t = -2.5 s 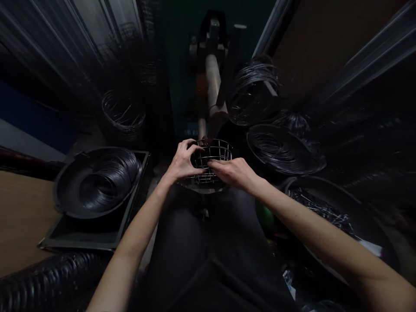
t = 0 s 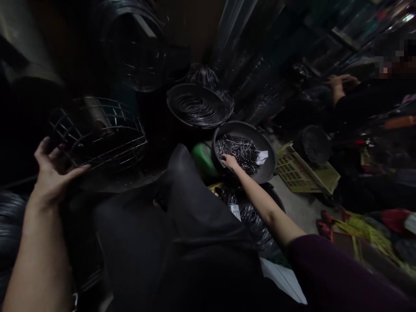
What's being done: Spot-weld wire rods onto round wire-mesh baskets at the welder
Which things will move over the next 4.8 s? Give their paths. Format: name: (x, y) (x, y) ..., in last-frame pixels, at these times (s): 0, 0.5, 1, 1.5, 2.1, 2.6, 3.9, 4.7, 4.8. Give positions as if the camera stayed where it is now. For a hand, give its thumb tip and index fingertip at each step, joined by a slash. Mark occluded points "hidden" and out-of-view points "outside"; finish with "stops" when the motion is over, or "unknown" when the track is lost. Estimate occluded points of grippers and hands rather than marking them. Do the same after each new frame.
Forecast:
round wire-mesh basket: (98, 137) (89, 138) (108, 151) (118, 168) (123, 168) (115, 164) (101, 149) (99, 175) (95, 179)
short wire rods: hidden hidden (229, 145) (166, 159) (123, 168) (116, 159) hidden (131, 184) (122, 175)
left hand: (94, 177)/(46, 140) (83, 176)/(35, 137) (87, 180)/(30, 153) (115, 185)/(91, 166) (122, 181)/(104, 160) (117, 175)/(97, 153) (96, 148)/(62, 117) (96, 191)/(55, 166) (98, 190)/(70, 167)
right hand: (218, 160)/(219, 160) (233, 143)/(233, 144) (226, 141)/(230, 148) (165, 169)/(163, 159) (131, 174)/(121, 169) (127, 167)/(117, 164) (113, 128)/(115, 128) (125, 180)/(136, 178) (116, 187)/(123, 170)

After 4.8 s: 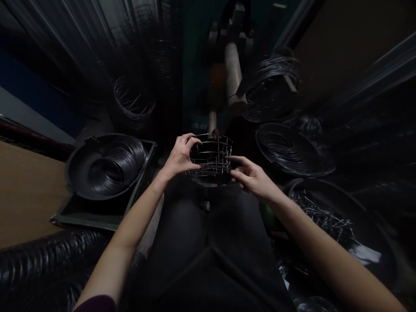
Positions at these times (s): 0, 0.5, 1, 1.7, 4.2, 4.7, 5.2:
round wire-mesh basket: (209, 158) (218, 160) (217, 156) (216, 152) hidden hidden hidden
round wire-mesh basket: hidden hidden hidden hidden (210, 209) (215, 198) (227, 201)
left hand: (200, 165)/(201, 144) (210, 167)/(213, 148) (213, 164)/(214, 143) (214, 152)/(210, 133) (129, 252)/(127, 236) (197, 189)/(197, 190) (220, 177)/(211, 154)
right hand: (228, 170)/(226, 162) (223, 169)/(217, 157) (226, 162)/(219, 158) (227, 148)/(225, 147) (218, 211)/(212, 202) (280, 67)/(275, 68) (307, 129)/(293, 130)

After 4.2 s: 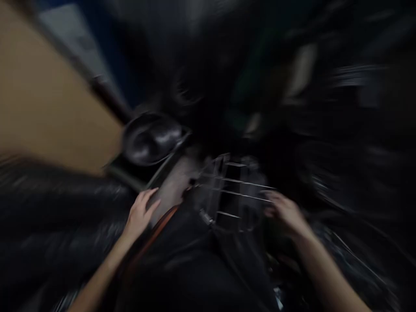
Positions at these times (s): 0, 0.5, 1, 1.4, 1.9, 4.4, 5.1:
round wire-mesh basket: (233, 192) (239, 188) (258, 183) (245, 186) (242, 188) (245, 197) (244, 198)
thin wire ring: hidden hidden (359, 145) (246, 182) (242, 186) (246, 197) hidden
left hand: (159, 199)/(159, 188) (224, 174)/(223, 175) (260, 159)/(254, 141) (220, 166)/(220, 158) (225, 179)/(216, 168) unknown
right hand: (241, 195)/(237, 188) (373, 69)/(365, 69) (382, 137)/(362, 137) (276, 170)/(268, 162) (267, 178)/(261, 168) (239, 230)/(231, 222) (284, 205)/(284, 200)

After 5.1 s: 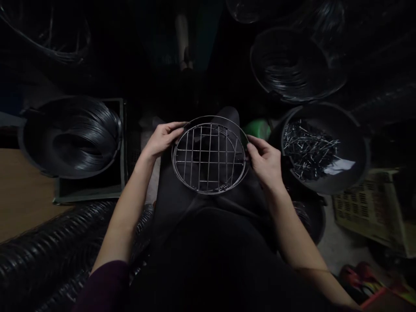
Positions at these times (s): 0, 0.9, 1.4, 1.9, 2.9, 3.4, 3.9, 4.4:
thin wire ring: (210, 153) (208, 157) (206, 154) (212, 150) (208, 161) (206, 162) (207, 159) (209, 158)
left hand: (184, 129)/(188, 124) (187, 136)/(191, 129) (183, 141)/(186, 135) unknown
right hand: (246, 143)/(244, 136) (234, 156)/(234, 147) (234, 164)/(232, 156) (227, 179)/(236, 158) (248, 162)/(241, 156) (239, 168)/(240, 154) (236, 167)/(236, 151) (231, 188)/(233, 171)

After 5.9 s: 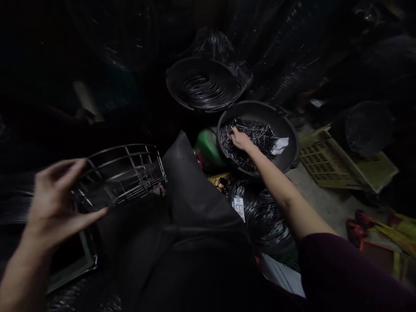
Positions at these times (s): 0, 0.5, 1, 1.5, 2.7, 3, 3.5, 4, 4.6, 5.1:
round wire-mesh basket: (120, 178) (144, 181) (138, 184) (141, 184) (103, 159) (97, 152) (95, 153) (91, 148) (90, 140) (96, 167)
short wire rods: hidden hidden (243, 145) (175, 180) (101, 161) (90, 150) (88, 145) hidden hidden (126, 175)
left hand: (116, 199)/(96, 165) (142, 202)/(118, 171) (138, 201)/(122, 168) (137, 203)/(127, 176) (104, 177)/(79, 151) (98, 168)/(73, 140) (96, 164)/(68, 138) (90, 153)/(64, 129) (78, 159)/(38, 136) (99, 183)/(64, 161)
right hand: (231, 137)/(230, 134) (225, 147)/(227, 149) (235, 142)/(238, 144) (168, 187)/(170, 180) (112, 170)/(100, 170) (105, 159)/(88, 158) (102, 156)/(90, 150) (92, 134)/(108, 134) (142, 142)/(144, 148) (123, 179)/(128, 171)

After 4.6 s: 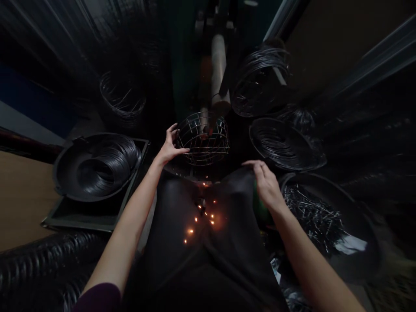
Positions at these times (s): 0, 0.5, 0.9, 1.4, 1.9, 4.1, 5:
round wire-mesh basket: (202, 140) (203, 161) (210, 159) (205, 151) (204, 155) (198, 129) (213, 166)
left hand: (191, 149)/(177, 124) (194, 171)/(192, 147) (203, 168)/(202, 149) (201, 160)/(201, 140) (200, 156)/(199, 134) (184, 158)/(177, 122) (206, 177)/(209, 157)
right hand: (252, 164)/(240, 166) (221, 180)/(219, 176) (213, 168)/(207, 161) (212, 157)/(206, 153) (216, 154)/(213, 150) (300, 193)/(302, 190) (216, 170)/(216, 170)

